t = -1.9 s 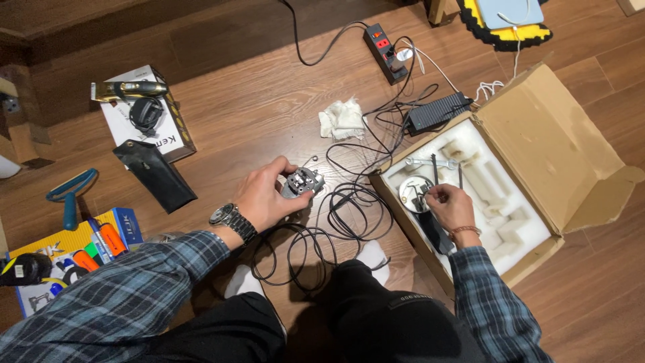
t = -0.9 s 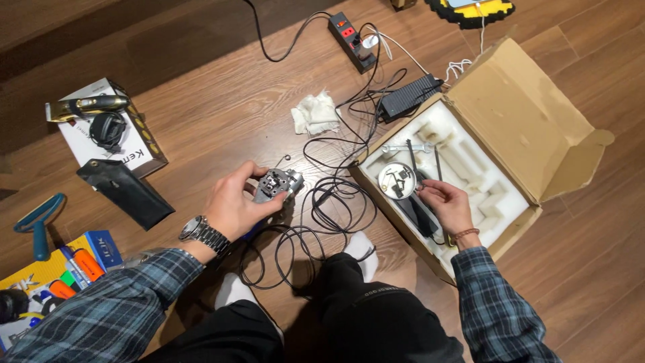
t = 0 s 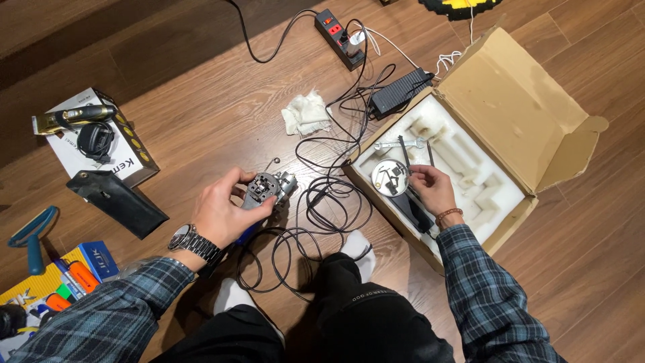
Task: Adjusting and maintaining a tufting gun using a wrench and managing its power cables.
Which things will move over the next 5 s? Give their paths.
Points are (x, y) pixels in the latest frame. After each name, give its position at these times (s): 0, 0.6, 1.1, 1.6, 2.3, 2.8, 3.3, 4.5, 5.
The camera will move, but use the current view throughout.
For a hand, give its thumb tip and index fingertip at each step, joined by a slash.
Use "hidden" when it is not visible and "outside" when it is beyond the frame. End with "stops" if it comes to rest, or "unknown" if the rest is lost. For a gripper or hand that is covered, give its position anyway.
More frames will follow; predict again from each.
right hand: (407, 180)/(409, 168) (402, 184)/(402, 173) (400, 181)/(402, 173) (408, 180)/(408, 169) (404, 181)/(413, 169) (401, 180)/(411, 169) (403, 185)/(404, 183) (414, 179)/(412, 174) (412, 179)/(412, 174)

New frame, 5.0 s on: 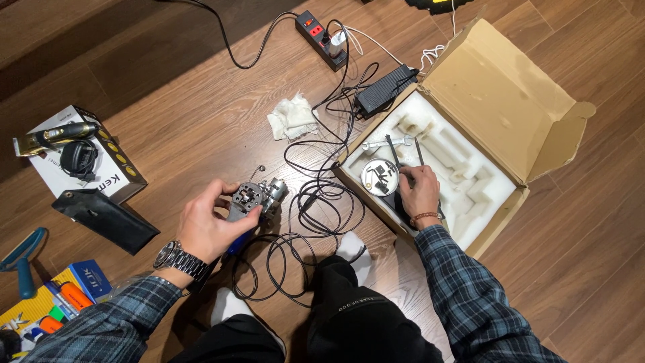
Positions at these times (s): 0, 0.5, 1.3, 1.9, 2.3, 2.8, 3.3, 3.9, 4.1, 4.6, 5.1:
small screw: hidden hidden hidden hidden hidden (326, 168) (268, 191) (260, 194) (263, 193) stops
right hand: (402, 176)/(401, 171) (399, 177)/(399, 172) (394, 177)/(390, 168) (394, 176)/(393, 170) (389, 171)/(391, 169) (332, 172)/(330, 163) (274, 198)/(270, 185) (265, 200)/(261, 190) (269, 199)/(264, 190) (271, 199)/(266, 187) (275, 200)/(269, 188)

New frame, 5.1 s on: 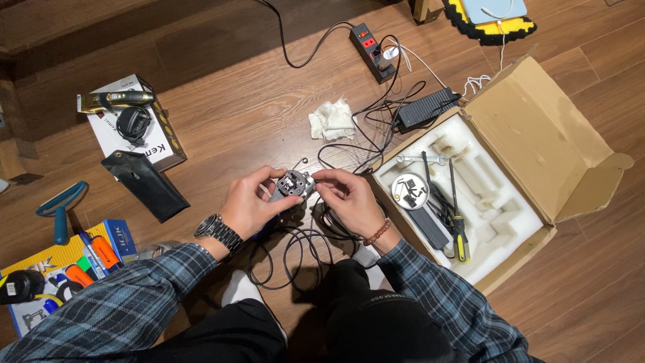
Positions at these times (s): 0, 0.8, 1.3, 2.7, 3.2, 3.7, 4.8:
small screw: (313, 179) (308, 180) (308, 181) (308, 180) (308, 180) (303, 181) (298, 182)
right hand: (319, 189)/(315, 176) (312, 191)/(310, 174) (311, 189)/(310, 174) (312, 185)/(312, 171) (312, 187)/(313, 174) (305, 190)/(303, 178) (304, 189)/(299, 178)

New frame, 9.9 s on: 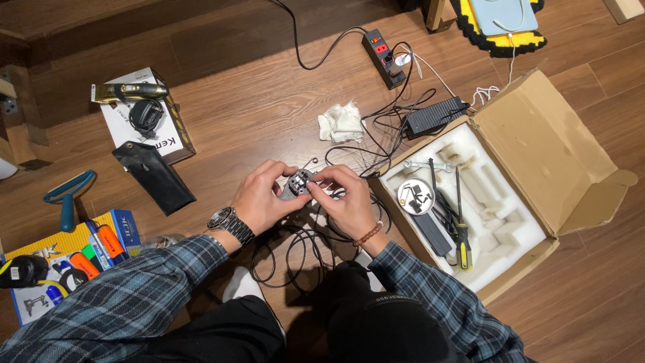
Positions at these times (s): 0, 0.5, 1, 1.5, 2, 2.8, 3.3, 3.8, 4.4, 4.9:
small screw: hidden hidden hidden hidden hidden hidden (427, 194) (435, 191) (429, 182) (457, 173)
right hand: (311, 185)/(314, 177) (315, 185)/(310, 178) (313, 185)/(309, 177) (313, 185)/(311, 177) (442, 184)/(441, 177) (424, 203)/(423, 199) (432, 200)/(429, 192) (436, 196)/(437, 189) (431, 187)/(436, 174) (458, 178)/(467, 168)

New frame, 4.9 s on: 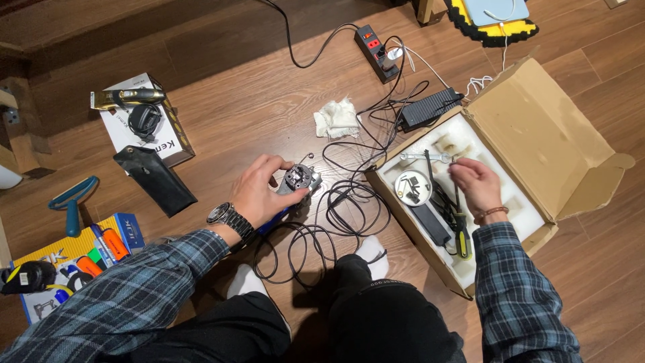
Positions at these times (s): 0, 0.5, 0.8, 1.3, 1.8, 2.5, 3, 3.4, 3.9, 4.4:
small screw: (451, 163) (429, 173) (377, 177) (321, 180) (301, 181) (296, 182) stops
right hand: (453, 169)/(461, 158) (432, 177)/(436, 168) (383, 184)/(385, 171) (327, 187)/(325, 174) (304, 187)/(300, 179) (299, 190)/(299, 180) stops

